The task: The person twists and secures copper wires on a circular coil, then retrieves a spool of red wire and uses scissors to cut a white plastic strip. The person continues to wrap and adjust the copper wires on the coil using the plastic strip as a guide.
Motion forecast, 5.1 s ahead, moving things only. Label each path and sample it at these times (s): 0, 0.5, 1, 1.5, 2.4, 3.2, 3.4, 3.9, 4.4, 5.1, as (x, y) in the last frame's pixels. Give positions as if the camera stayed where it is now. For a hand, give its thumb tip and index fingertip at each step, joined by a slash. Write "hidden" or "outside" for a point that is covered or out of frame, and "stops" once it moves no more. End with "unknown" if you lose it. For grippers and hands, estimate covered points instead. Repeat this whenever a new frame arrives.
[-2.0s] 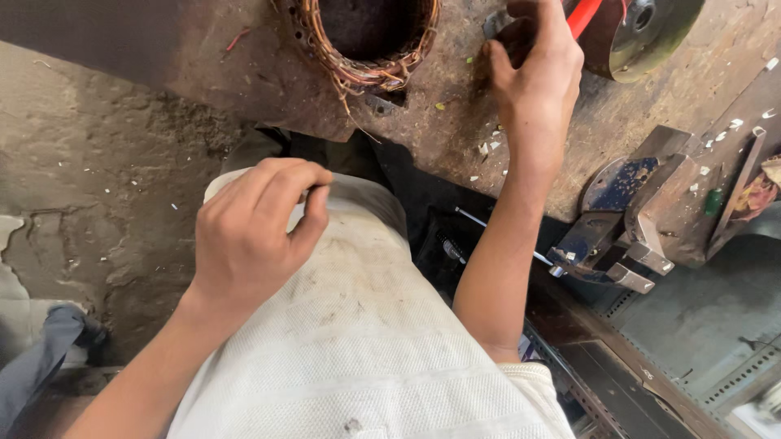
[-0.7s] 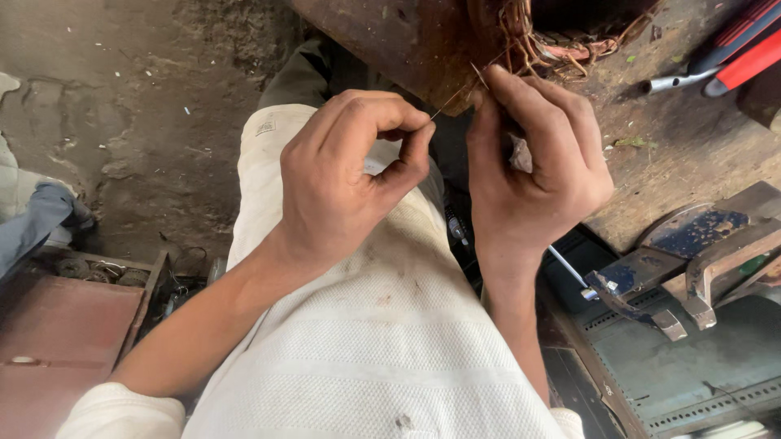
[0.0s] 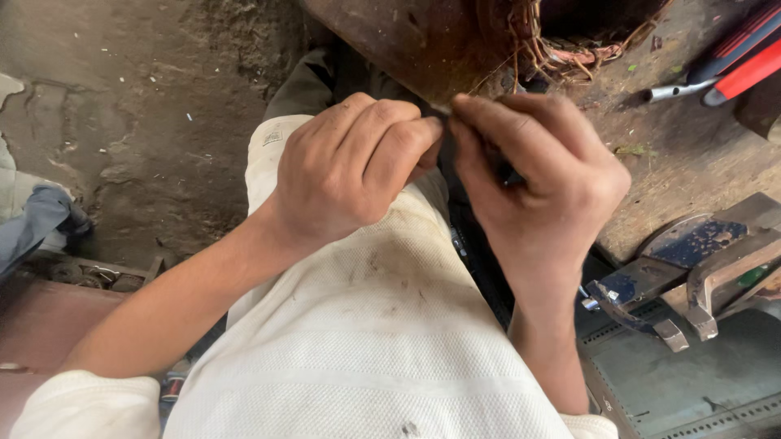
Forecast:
razor blade: (444, 111) (446, 124) (485, 102) (474, 91) (451, 112) (457, 108) (458, 107) (462, 104) (494, 98) (452, 136)
thin copper wire lead: (481, 83) (472, 93) (462, 98) (458, 90) (474, 86) (460, 120) (461, 120) (458, 124) (462, 110) (471, 98)
left hand: (444, 121)/(423, 116) (439, 132)/(419, 124) (431, 124)/(426, 136) (434, 123)/(422, 132) (448, 144)/(424, 134) (437, 130)/(418, 145) (443, 116)/(421, 145) (434, 120)/(411, 144) (434, 116)/(420, 142) (434, 132)/(432, 144)
right hand: (464, 112)/(470, 93) (469, 105)/(485, 88) (479, 114)/(490, 103) (473, 113)/(491, 106) (468, 116)/(485, 99) (479, 108)/(484, 94) (479, 106)/(489, 94) (475, 121)/(483, 108) (501, 118)/(509, 104) (461, 129)/(480, 121)

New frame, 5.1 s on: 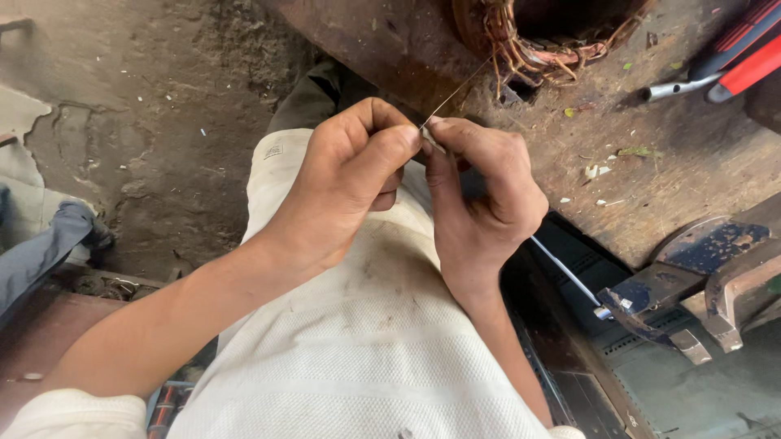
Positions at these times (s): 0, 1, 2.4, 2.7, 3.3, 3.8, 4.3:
razor blade: (428, 137) (459, 134) (512, 115) (446, 96) (439, 98) (444, 100) (512, 133)
thin copper wire lead: (449, 98) (462, 96) (466, 104) (462, 102) (458, 93) (460, 101) (456, 108)
left hand: (409, 134)/(410, 145) (419, 144)/(402, 160) (430, 141)/(411, 150) (435, 160)/(411, 159) (421, 144)/(415, 160) (422, 149)/(406, 165) (404, 146)/(413, 151)
right hand: (439, 129)/(454, 120) (447, 130)/(474, 133) (482, 117)/(507, 82) (450, 132)/(466, 122) (442, 117)/(456, 124) (438, 125)/(461, 124) (509, 142)/(524, 127)

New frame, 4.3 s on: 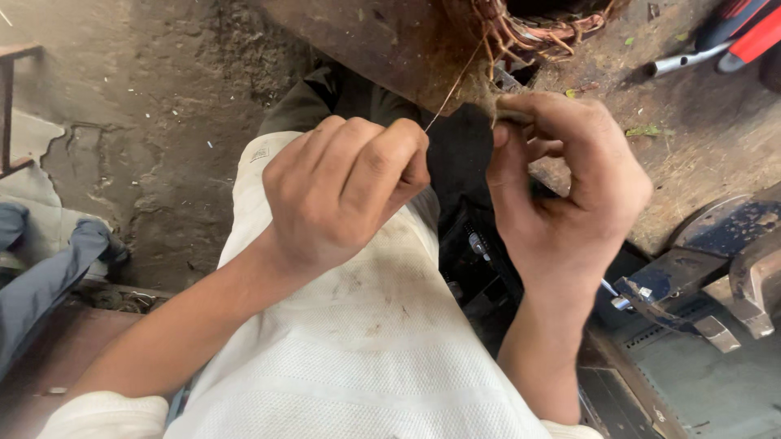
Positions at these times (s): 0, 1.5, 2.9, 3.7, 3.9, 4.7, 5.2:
thin copper wire lead: (450, 93) (496, 112) hidden (507, 93) (513, 88) (537, 68) (544, 69)
left hand: (399, 136)/(408, 139) (495, 101)/(515, 68) (502, 60)/(515, 45) (502, 55)/(514, 42) (504, 51)/(522, 32) (517, 47)/(538, 32) (516, 48)/(544, 30)
right hand: (509, 126)/(523, 108) (497, 111)/(527, 82) (480, 99)/(486, 94) (521, 85)/(559, 80) (518, 84)/(556, 67) (536, 89)/(557, 73) (541, 83)/(576, 73)

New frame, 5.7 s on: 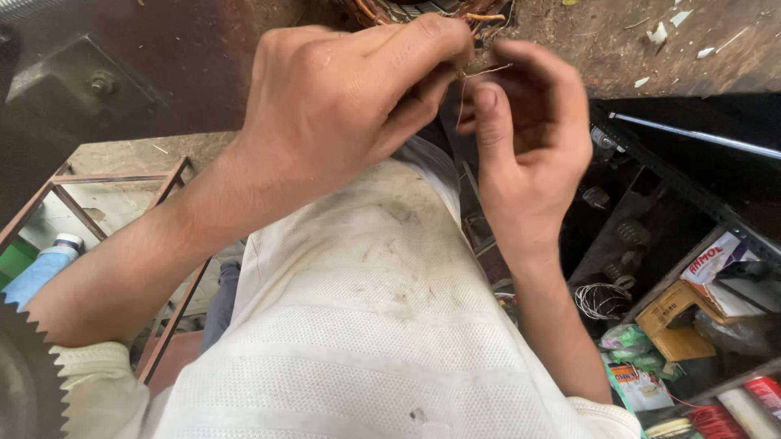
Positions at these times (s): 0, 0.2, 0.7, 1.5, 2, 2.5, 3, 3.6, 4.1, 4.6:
thin copper wire lead: (465, 78) (460, 101) (480, 73) (467, 80) (470, 88) (472, 74) (484, 80) (486, 90) (481, 75) (484, 103)
left hand: (445, 68)/(443, 55) (451, 79)/(450, 60) (455, 69)/(450, 50) (454, 76)/(449, 64) (456, 66)/(455, 52) (448, 69)/(448, 59) (457, 71)/(454, 54) (455, 78)/(457, 61) (450, 81)/(463, 56) (460, 87)/(472, 62)
right hand: (486, 88)/(510, 49) (474, 83)/(513, 60) (478, 86)/(522, 48) (508, 80)/(464, 75) (492, 84)/(462, 76) (506, 79)/(497, 53) (494, 80)/(539, 42) (463, 111)/(513, 105) (469, 102)/(499, 98) (467, 110)/(514, 105)

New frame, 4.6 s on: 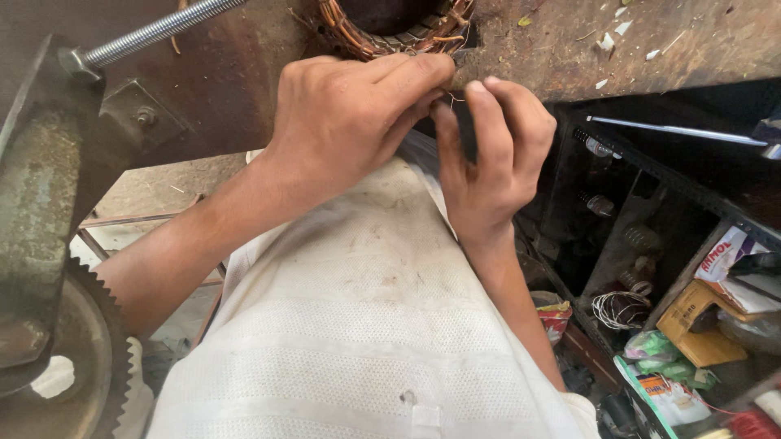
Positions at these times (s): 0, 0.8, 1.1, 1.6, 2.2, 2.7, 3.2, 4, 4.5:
razor blade: hidden hidden hidden hidden outside outside outside (446, 115) (423, 93)
thin copper wire lead: (453, 99) (451, 92) (445, 89) (436, 84) (426, 78) (426, 78) (425, 93) (403, 90) (411, 84)
left hand: (433, 88)/(438, 67) (419, 83)/(429, 68) (426, 84)/(427, 68) (429, 85)/(427, 66) (453, 100)/(445, 74) (470, 110)/(404, 106) (455, 116)/(417, 98) (438, 143)/(416, 101) (443, 144)/(420, 101)
right hand: (440, 106)/(473, 95) (473, 110)/(461, 87) (455, 92)/(483, 68) (441, 104)/(457, 87) outside outside outside (439, 115)/(429, 121) (435, 105)/(420, 114)

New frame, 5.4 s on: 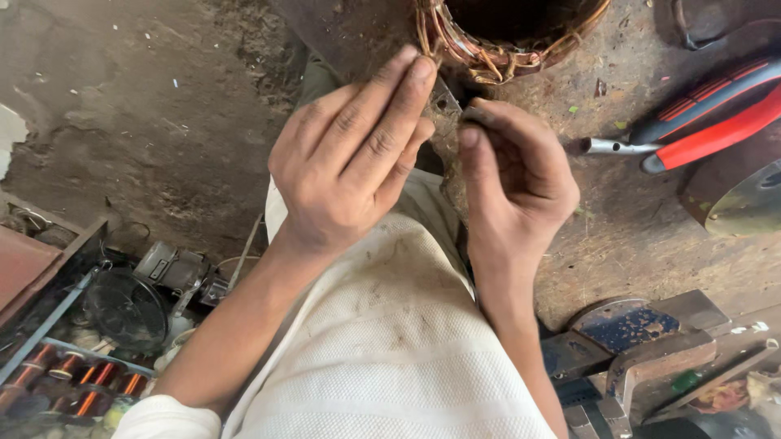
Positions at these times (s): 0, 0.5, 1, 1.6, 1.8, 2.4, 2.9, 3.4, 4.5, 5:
razor blade: (477, 116) (417, 93) (510, 96) (614, 99) (647, 101) (647, 101) (647, 101) (647, 101) hidden hidden
thin copper wire lead: (413, 80) (409, 90) (414, 93) (428, 138) (428, 138) (435, 104) (452, 95) (482, 156) hidden hidden
left hand: (433, 126)/(423, 81) (359, 135)/(392, 81) (362, 140)/(398, 84) (384, 118)/(398, 73) (462, 92)/(495, 33) (505, 83)/(578, 34) (486, 31)/(531, 42) (499, 110)/(577, 87) outside outside
right hand: (471, 136)/(489, 113) (410, 122)/(429, 102) (407, 126)/(422, 101) (633, 142)/(714, 113) (523, 138)/(605, 91) (491, 89)/(531, 80) (482, 112)/(515, 109) (492, 301)/(515, 281) outside outside

